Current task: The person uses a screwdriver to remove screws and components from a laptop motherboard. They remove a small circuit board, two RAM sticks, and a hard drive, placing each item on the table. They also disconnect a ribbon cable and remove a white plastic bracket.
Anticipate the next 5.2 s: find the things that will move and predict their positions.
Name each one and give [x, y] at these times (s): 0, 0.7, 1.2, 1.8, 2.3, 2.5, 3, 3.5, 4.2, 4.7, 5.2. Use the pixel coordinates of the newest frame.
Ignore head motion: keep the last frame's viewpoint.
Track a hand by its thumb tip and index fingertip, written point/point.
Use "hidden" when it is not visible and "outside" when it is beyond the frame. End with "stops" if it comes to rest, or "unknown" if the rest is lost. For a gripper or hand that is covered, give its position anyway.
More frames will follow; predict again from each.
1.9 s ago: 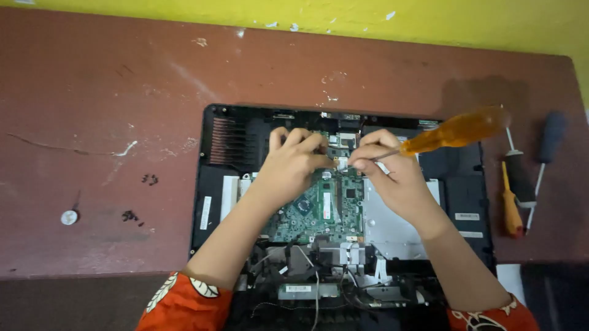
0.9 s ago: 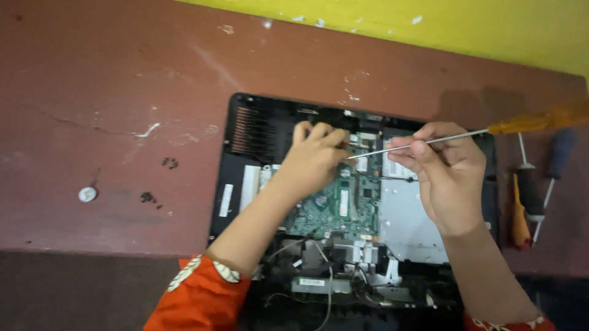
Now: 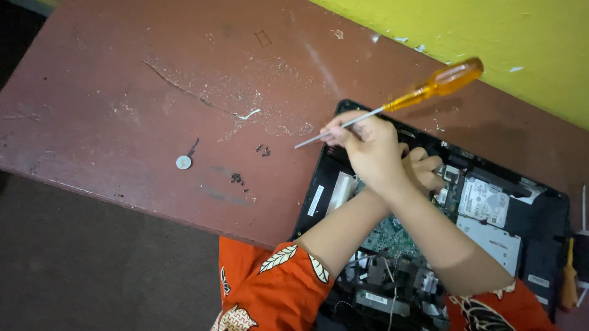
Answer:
long screwdriver with translucent orange handle: [400, 103] [372, 127] [445, 178] outside [562, 248] [562, 252] [567, 255] [581, 245] [578, 246] [575, 242] [576, 238]
tiny black screw: [295, 148] [272, 198] stops
left hand: [439, 189]/[429, 188] [434, 182]/[432, 187] [421, 173]/[427, 175] [422, 177]/[443, 164] [430, 177]/[435, 172] [432, 177]/[436, 173] [443, 174]/[442, 174] [446, 177]/[455, 178] [441, 182]/[443, 184] [461, 186]/[433, 189] [434, 185]/[443, 173]
right hand: [331, 126]/[327, 125] [314, 158]/[310, 163] [354, 188]/[346, 186] [550, 217]/[523, 216] [502, 209]/[488, 204] [501, 209]/[484, 206] [500, 209]/[485, 205] [509, 206]/[491, 204] [506, 206]/[491, 204] stops

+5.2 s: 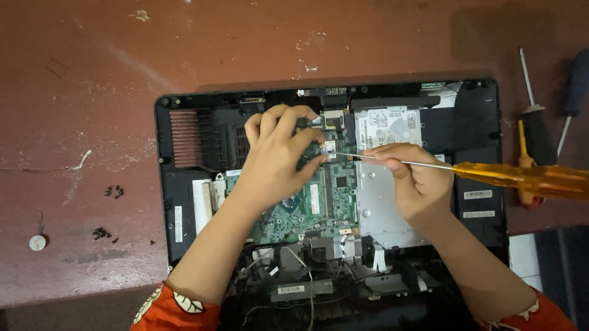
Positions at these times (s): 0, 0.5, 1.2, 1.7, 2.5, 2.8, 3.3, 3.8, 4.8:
long screwdriver with translucent orange handle: [474, 172] [475, 173] [488, 164] [490, 154] [446, 133] [412, 169] [435, 174] [414, 172] [483, 175]
small wireless card with white label: [329, 149] [329, 149] [331, 149] [332, 134] [141, 269] [85, 282] [50, 183] stops
open black laptop chassis with motherboard: [331, 222] [331, 222] [331, 222] [331, 222] [331, 222] [331, 222] [331, 222] [331, 222] [335, 248]
left hand: [317, 159]/[317, 144] [298, 135]/[287, 147] [327, 163]/[321, 140] [334, 150]/[324, 123] [122, 308]/[86, 295] [69, 307]/[38, 306] [56, 297]/[20, 302] [79, 286]/[32, 296] [158, 311]/[164, 285]
right hand: [388, 156]/[375, 159] [391, 156]/[377, 161] [405, 152]/[391, 157] [403, 158]/[385, 165] [403, 164]/[390, 172] [417, 147]/[404, 158] [406, 138]/[408, 136] [425, 142]/[421, 153] [398, 204]/[383, 201]

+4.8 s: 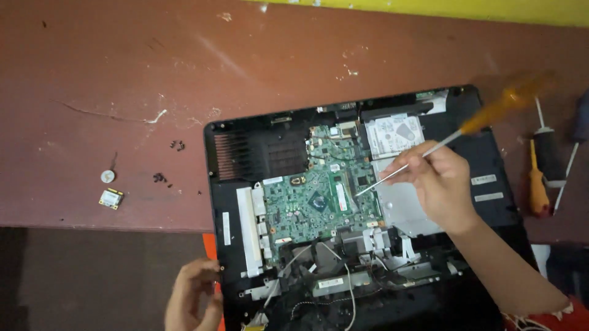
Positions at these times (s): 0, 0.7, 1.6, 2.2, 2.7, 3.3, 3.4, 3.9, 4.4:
long screwdriver with translucent orange handle: [474, 124] [471, 165] [475, 179] [438, 232] [437, 234] [440, 231] [441, 226] [453, 228] [449, 225]
left hand: [213, 291]/[217, 266] [357, 255]/[341, 209] [352, 248]/[340, 222] [351, 246]/[337, 215] [347, 236]/[339, 218] [334, 226]/[333, 209] [330, 217]/[326, 192] [335, 222]/[325, 171] [331, 217]/[325, 165]
right hand: [413, 160]/[399, 165] [403, 172]/[391, 175] [398, 188]/[382, 192] [368, 201]/[362, 193] [371, 201]/[365, 194] [372, 199]/[367, 188] [382, 202]/[368, 195] [379, 199]/[373, 191] [380, 207]/[368, 219]

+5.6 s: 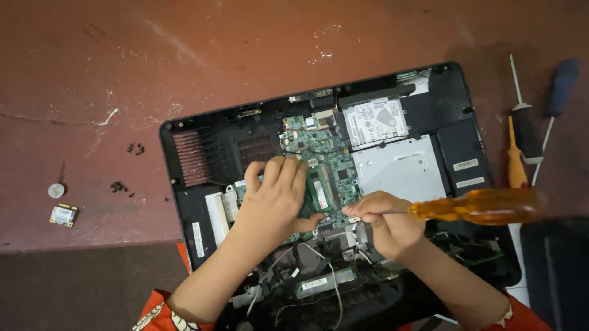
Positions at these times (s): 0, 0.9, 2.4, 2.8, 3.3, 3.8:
long screwdriver with translucent orange handle: [434, 210] [446, 213] [424, 283] [429, 270] [436, 257] [534, 192]
green RAM stick: [319, 194] [319, 194] [319, 194] [318, 193] [303, 199] [247, 273]
left hand: [310, 216]/[300, 170] [315, 214]/[305, 167] [316, 212]/[302, 165] [323, 216]/[301, 166] [308, 222]/[285, 171] [214, 254]/[236, 252]
right hand: [364, 210]/[356, 216] [370, 206]/[360, 211] [355, 247]/[360, 240] [370, 242]/[361, 243] [368, 241]/[357, 234] [447, 190]/[423, 196]

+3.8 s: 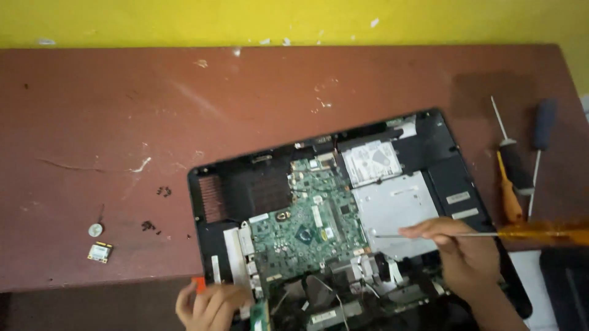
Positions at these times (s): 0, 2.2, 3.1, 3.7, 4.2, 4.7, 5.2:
long screwdriver with translucent orange handle: [515, 234] hidden [472, 185] [478, 191] [516, 195] [444, 184] [437, 189]
green RAM stick: [260, 316] [144, 283] [108, 277] stops
open black laptop chassis with motherboard: [354, 239] [354, 239] [348, 255] [356, 257] [351, 246] [355, 244] [358, 247]
left hand: [230, 297]/[249, 295] outside outside/[218, 313] outside/[226, 317] outside/[215, 313] outside/[219, 315] outside/[218, 310]
right hand: [439, 232]/[419, 238] [456, 169]/[448, 167] [427, 200]/[421, 206] [429, 205]/[422, 212] [443, 208]/[431, 206] [404, 204]/[393, 203] [395, 214]/[384, 212]

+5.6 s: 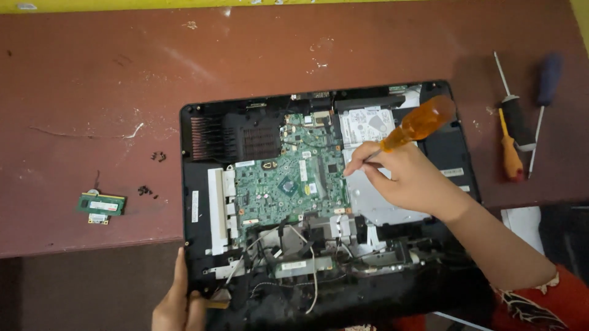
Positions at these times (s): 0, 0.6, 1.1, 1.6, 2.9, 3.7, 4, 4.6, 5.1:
long screwdriver with translucent orange handle: [400, 137] [390, 136] [393, 152] [387, 134] [384, 164] [416, 141] [410, 156] [407, 148] [408, 136]
left hand: [192, 296]/[182, 249] [196, 257]/[182, 201] [420, 142]/[417, 126] [397, 155]/[407, 98] [426, 194]/[426, 127] [317, 186]/[334, 177] [326, 191]/[344, 170] [358, 176]/[361, 174] [357, 174]/[362, 169]
right hand: [367, 165]/[348, 175] [363, 159]/[355, 165] [354, 175]/[356, 166] [358, 163]/[352, 172] [355, 177]/[355, 168] [371, 162]/[362, 162] [376, 166]/[353, 157] [370, 160]/[373, 135] [375, 153]/[371, 145]

